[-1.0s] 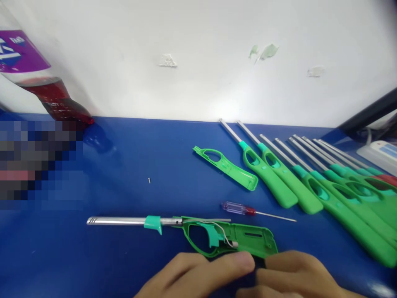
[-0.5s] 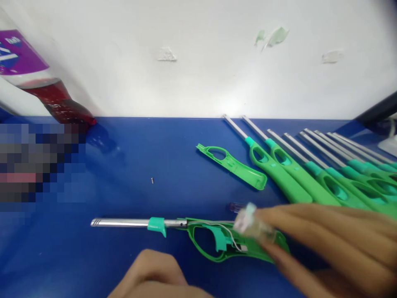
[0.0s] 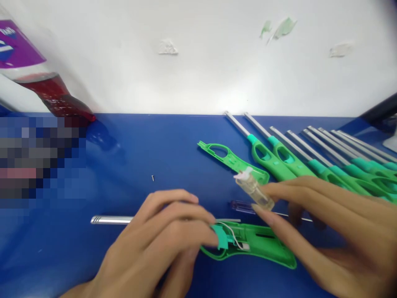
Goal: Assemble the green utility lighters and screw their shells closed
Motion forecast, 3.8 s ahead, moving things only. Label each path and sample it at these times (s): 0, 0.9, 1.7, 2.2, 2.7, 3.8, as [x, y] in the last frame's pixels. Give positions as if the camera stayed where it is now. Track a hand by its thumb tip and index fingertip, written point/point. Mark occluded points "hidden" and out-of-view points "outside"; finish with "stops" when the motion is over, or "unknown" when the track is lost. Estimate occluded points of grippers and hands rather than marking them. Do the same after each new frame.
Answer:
green utility lighter body with metal nozzle: [208, 233] [190, 247] [194, 245] stops
clear plastic fuel tank: [254, 190] [235, 222] [241, 221] [240, 219] [239, 221] [237, 225]
left hand: [182, 244]/[206, 253] [198, 228]/[202, 229] [179, 231]/[209, 229] [187, 234]/[208, 230] [194, 232]/[206, 238] [195, 224]/[205, 236]
right hand: [268, 204]/[257, 196] [271, 220]/[244, 211] [264, 210]/[248, 201] [266, 213]/[249, 204] [265, 217]/[248, 207] [264, 223]/[248, 219]

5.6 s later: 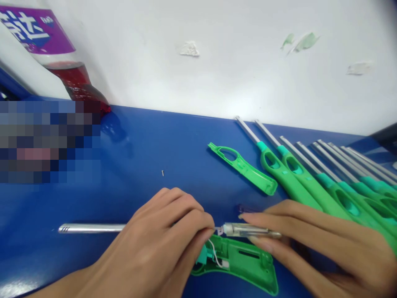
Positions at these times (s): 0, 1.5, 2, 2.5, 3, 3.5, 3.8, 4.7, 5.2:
green utility lighter body with metal nozzle: [196, 248] [198, 246] [198, 241] [198, 238] [196, 235] [196, 235] [196, 235] [197, 236] [201, 237]
clear plastic fuel tank: hidden [249, 238] [243, 247] [242, 242] [243, 237] [242, 237] [243, 237] [243, 236] [249, 245]
left hand: [207, 222]/[214, 237] [210, 232]/[218, 238] [218, 252]/[219, 234] [222, 250]/[216, 237] [221, 248]/[223, 234] [221, 244]/[217, 245] [221, 244]/[216, 247] [207, 233]/[214, 248] [231, 251]/[235, 244]

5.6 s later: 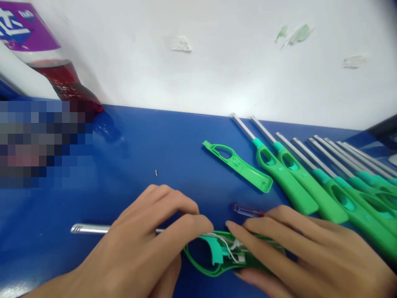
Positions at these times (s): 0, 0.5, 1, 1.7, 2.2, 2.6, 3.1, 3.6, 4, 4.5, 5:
green utility lighter body with metal nozzle: [198, 243] [208, 220] [209, 217] [208, 219] [207, 221] [207, 220] [208, 220] [207, 220] [206, 219] [205, 215] [205, 214]
clear plastic fuel tank: [254, 247] [266, 237] [269, 232] [267, 232] [267, 231] [265, 231] [265, 231] [260, 228] stops
left hand: [175, 229]/[213, 235] [182, 214]/[199, 202] [182, 203]/[199, 221] [179, 219]/[198, 222] [160, 218]/[209, 210] [159, 222]/[211, 220] [161, 218]/[208, 215] [160, 222]/[205, 222] [156, 219]/[206, 219] [161, 209]/[204, 214] [162, 205]/[203, 211]
right hand: [263, 271]/[234, 235] [268, 241]/[240, 218] [267, 245]/[238, 221] [259, 243]/[229, 214] [268, 242]/[231, 222] [275, 242]/[231, 223] [267, 240]/[233, 210] [260, 227]/[249, 231] [272, 243]/[240, 216] [263, 245]/[232, 220] [266, 236]/[235, 216]

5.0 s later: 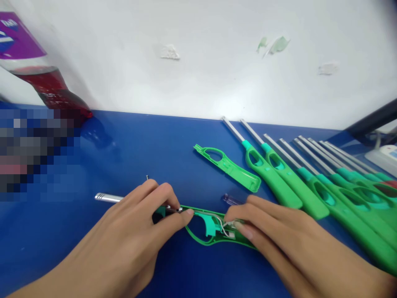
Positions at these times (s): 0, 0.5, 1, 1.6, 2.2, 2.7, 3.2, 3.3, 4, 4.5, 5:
green utility lighter body with metal nozzle: [195, 217] [194, 216] [194, 216] [195, 216] [195, 216] [195, 216] [195, 216] [195, 216] [201, 224] [198, 225] [197, 228]
clear plastic fuel tank: [247, 227] [246, 226] [246, 226] [246, 226] [247, 226] [246, 225] [246, 226] [246, 225] [257, 230] stops
green lighter shell cover half: [228, 167] [228, 167] [228, 167] [228, 167] [228, 167] [228, 167] [228, 167] [228, 167] [230, 166] [239, 171] [241, 204]
left hand: [152, 210]/[193, 214] [149, 215]/[193, 214] [147, 219]/[193, 215] [149, 217]/[193, 215] [149, 217]/[193, 216] [150, 216]/[193, 214] [150, 217]/[195, 214] [148, 218]/[194, 216] [162, 225]/[200, 214] [163, 216]/[195, 194] [157, 198]/[188, 183]
right hand: [253, 235]/[224, 217] [264, 232]/[227, 218] [255, 219]/[236, 240] [256, 219]/[238, 242] [246, 234]/[236, 250] [248, 232]/[243, 251] [247, 236]/[242, 255] [245, 235]/[242, 256] [249, 188]/[233, 179] [252, 184]/[240, 174] [271, 208]/[256, 187]

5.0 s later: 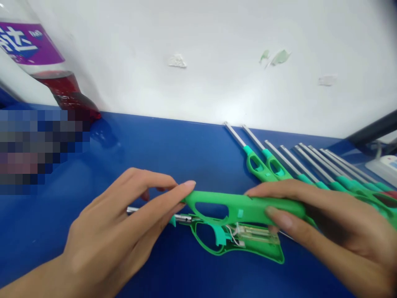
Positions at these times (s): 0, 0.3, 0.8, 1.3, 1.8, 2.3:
green lighter shell cover half: [242, 207] [240, 227] [236, 237] [235, 235] [231, 235] [229, 235]
left hand: [162, 198]/[192, 185] [172, 215]/[199, 203] [177, 216]/[199, 218] [179, 213]/[201, 217] [181, 216]/[199, 220] [177, 212]/[197, 222]
right hand: [270, 212]/[256, 192] [246, 238]/[232, 209] [236, 249]/[228, 223] [235, 248]/[224, 220] [232, 244]/[222, 224] [231, 239]/[223, 224]

